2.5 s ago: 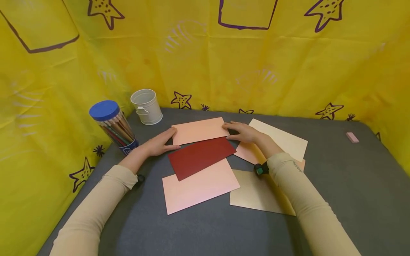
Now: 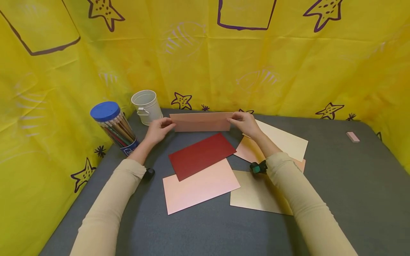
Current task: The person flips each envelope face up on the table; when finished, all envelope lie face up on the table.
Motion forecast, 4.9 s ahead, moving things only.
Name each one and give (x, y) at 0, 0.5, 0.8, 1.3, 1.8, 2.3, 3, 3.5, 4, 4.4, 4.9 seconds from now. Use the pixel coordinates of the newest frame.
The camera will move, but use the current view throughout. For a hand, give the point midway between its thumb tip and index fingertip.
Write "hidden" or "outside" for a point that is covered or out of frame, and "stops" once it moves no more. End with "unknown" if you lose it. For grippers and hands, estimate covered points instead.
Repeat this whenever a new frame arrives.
left hand: (172, 124) (172, 128) (171, 124) (170, 124) (171, 125) (172, 125) (174, 128) (175, 131) (181, 152) (180, 166) (180, 166)
right hand: (226, 120) (225, 127) (225, 125) (223, 124) (221, 125) (222, 125) (223, 125) (226, 127) (225, 142) (225, 150) (224, 150)

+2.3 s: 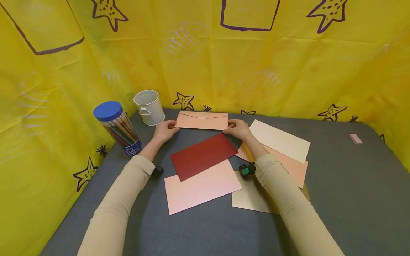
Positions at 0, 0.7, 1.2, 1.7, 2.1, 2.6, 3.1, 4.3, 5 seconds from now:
dark red envelope: (203, 156) (203, 156) (203, 156) (203, 156) (204, 156) (204, 155) (203, 155) (203, 149) (198, 142)
left hand: (174, 125) (176, 129) (177, 131) (183, 152) (182, 166) (182, 166) (182, 167) (177, 159) (169, 149)
right hand: (224, 126) (225, 126) (228, 128) (227, 142) (227, 151) (226, 151) (225, 150) (226, 146) (225, 141)

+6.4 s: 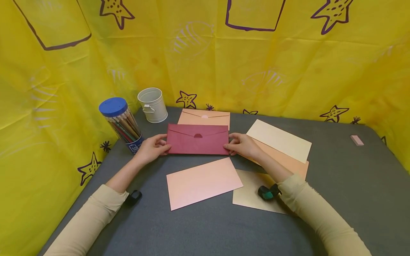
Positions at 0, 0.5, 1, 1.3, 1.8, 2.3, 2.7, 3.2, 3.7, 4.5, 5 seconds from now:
left hand: (165, 140) (166, 142) (168, 142) (170, 142) (170, 143) (171, 145) (173, 148) (180, 162) (186, 185) (186, 190) (186, 189)
right hand: (223, 143) (224, 143) (223, 143) (223, 144) (224, 145) (225, 145) (225, 145) (224, 154) (222, 172) (223, 177) (223, 178)

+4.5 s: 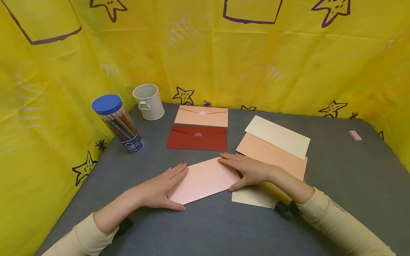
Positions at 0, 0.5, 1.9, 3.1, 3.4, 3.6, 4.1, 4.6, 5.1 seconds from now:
pink envelope: (203, 180) (203, 179) (201, 161) (195, 163) (194, 165) (194, 165) stops
left hand: (184, 189) (184, 188) (167, 165) (161, 151) (162, 152) (162, 153) (161, 156) stops
right hand: (222, 175) (222, 176) (228, 162) (226, 166) (226, 168) (225, 170) stops

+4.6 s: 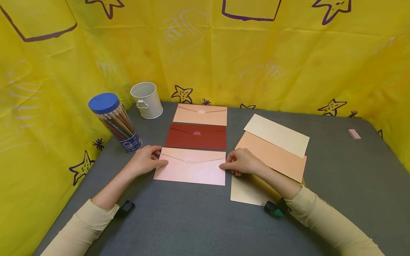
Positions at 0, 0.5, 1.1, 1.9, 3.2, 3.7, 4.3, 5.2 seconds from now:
left hand: (161, 155) (162, 157) (184, 151) (239, 133) (247, 127) (248, 128) (247, 116) (239, 128)
right hand: (223, 170) (223, 170) (234, 162) (285, 143) (293, 145) (296, 145) (301, 131) (295, 138)

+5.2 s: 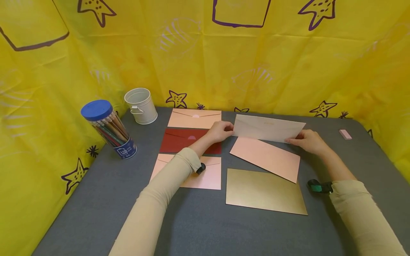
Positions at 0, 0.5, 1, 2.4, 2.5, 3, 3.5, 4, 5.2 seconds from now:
cream white envelope: (268, 129) (257, 124) (255, 125) stops
peach envelope: (265, 157) (265, 157) (265, 157) (265, 157) (265, 157) (265, 157) (264, 155) (265, 155) (262, 145)
left hand: (233, 131) (228, 126) (227, 126) (229, 131) (231, 134) (237, 149) (236, 151) (236, 152) (237, 141)
right hand: (288, 139) (281, 131) (279, 127) (284, 134) (284, 136) (281, 155) (282, 165) (281, 166) (286, 154)

